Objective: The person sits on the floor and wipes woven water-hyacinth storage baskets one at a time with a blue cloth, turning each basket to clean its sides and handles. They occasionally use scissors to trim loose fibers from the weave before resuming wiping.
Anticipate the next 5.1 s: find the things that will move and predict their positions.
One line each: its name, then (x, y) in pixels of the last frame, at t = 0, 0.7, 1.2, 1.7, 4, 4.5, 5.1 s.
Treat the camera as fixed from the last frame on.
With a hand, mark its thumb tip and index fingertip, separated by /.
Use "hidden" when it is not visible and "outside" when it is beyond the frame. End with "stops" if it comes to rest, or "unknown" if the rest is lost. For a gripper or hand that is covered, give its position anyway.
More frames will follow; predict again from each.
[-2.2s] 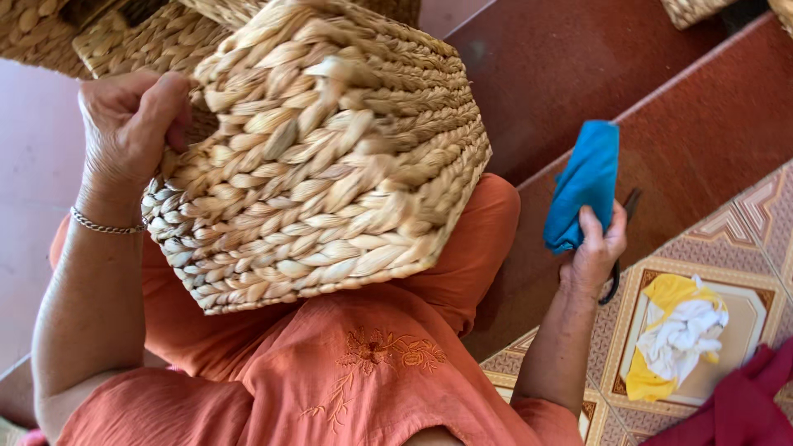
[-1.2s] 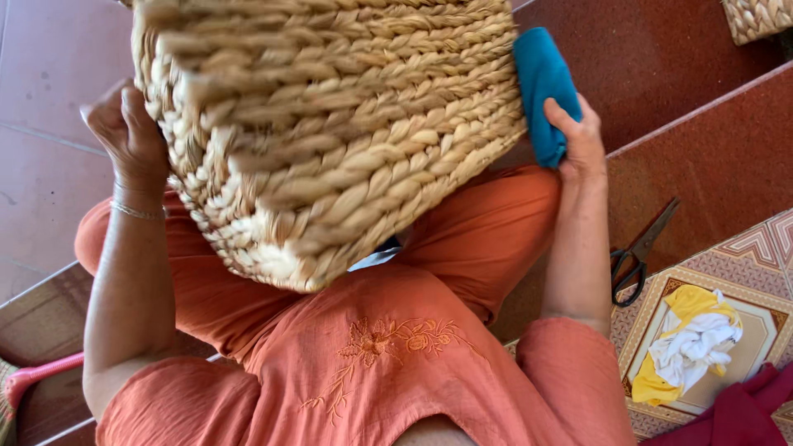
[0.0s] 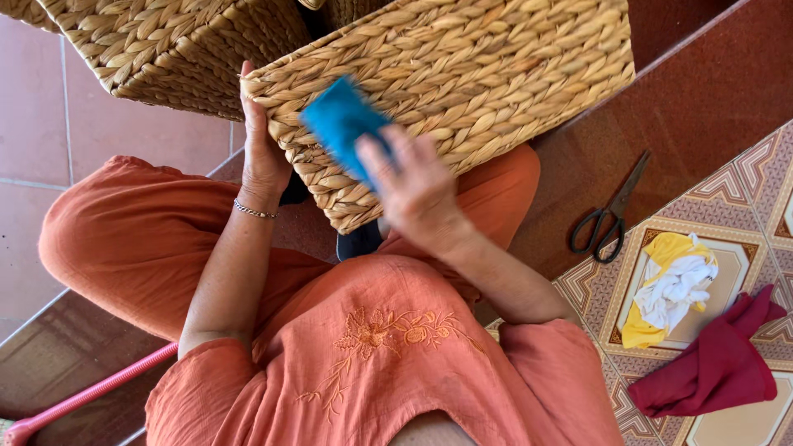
woven water-hyacinth basket: (444, 89) (428, 94) (419, 91) (414, 86) (409, 106) (412, 95) (420, 72)
blue cloth: (348, 128) (421, 64) (335, 102) (288, 122) (304, 133) stops
black-handled scissors: (612, 211) (612, 211) (612, 211) (612, 211) (489, 114) (477, 110) (601, 166)
left hand: (250, 106)/(248, 66) (259, 102)/(231, 65) (242, 87)/(218, 62) (242, 95)/(208, 60) (379, 52)/(393, 42) unknown
right hand: (386, 163)/(383, 138) (433, 118)/(437, 84) (342, 148)/(340, 107) (345, 169)/(356, 121) (489, 148)/(504, 105) (463, 144)/(486, 92) (572, 176)/(606, 163)

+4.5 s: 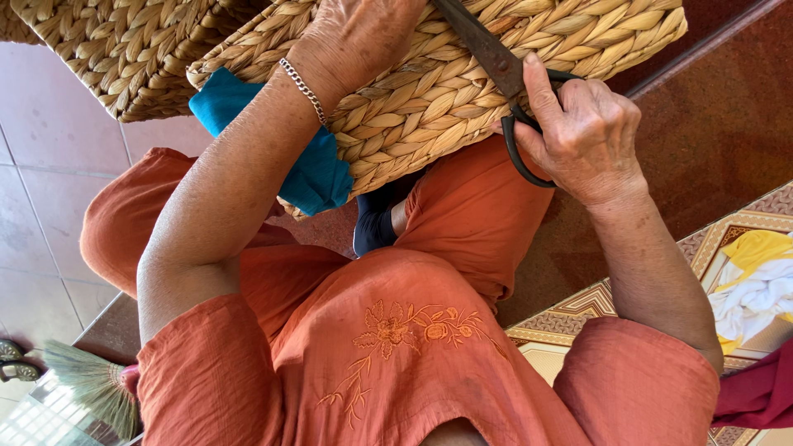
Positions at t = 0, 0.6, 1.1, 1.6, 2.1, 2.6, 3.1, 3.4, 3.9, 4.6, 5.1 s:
woven water-hyacinth basket: (429, 71) (420, 60) (420, 60) (420, 60) (420, 60) outside outside outside (462, 76) (466, 11) outside
blue cloth: (283, 146) (283, 146) (302, 147) (355, 105) (370, 69) outside (349, 64) outside (485, 32) stops
black-handled scissors: (514, 84) (695, 134) (675, 169) (672, 154) (672, 154) (672, 154) (672, 154) (672, 154) (715, 152) (738, 153) (493, 169)
right hand: (500, 121)/(529, 54) (650, 146)/(704, 127) (648, 192)/(689, 178) (576, 146)/(591, 125) (424, 114)/(457, 46) (541, 4)/outside (438, 92)/(433, 43) outside (693, 149)/(724, 142) (737, 141)/(740, 151) (544, 214)/(488, 157)

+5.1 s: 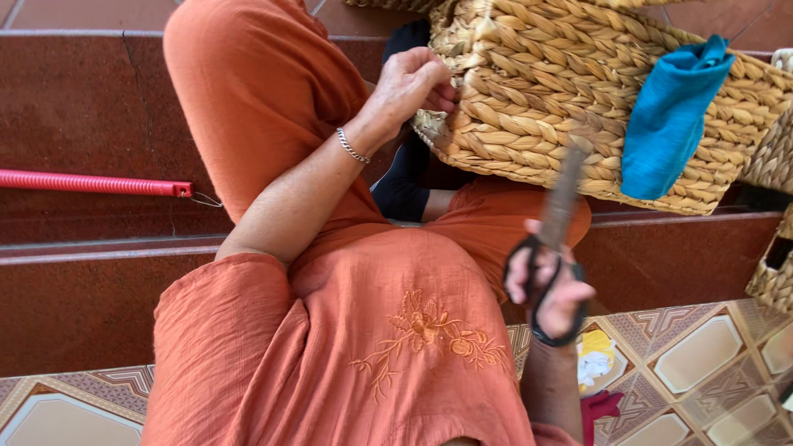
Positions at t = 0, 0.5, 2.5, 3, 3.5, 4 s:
woven water-hyacinth basket: (601, 99) (589, 90) hidden (585, 182) (566, 186) (572, 197)
blue cloth: (672, 118) (672, 118) (672, 118) (611, 176) (639, 209) (561, 191)
black-handled scissors: (551, 242) (478, 179) (535, 330) stops
left hand: (443, 69)/(447, 77) (466, 76)/(460, 88) unknown
right hand: (592, 296)/(533, 226) (500, 184)/(468, 178) (536, 299)/(548, 307) (545, 175)/(597, 165) (644, 203)/(689, 202) (530, 186)/(597, 187)

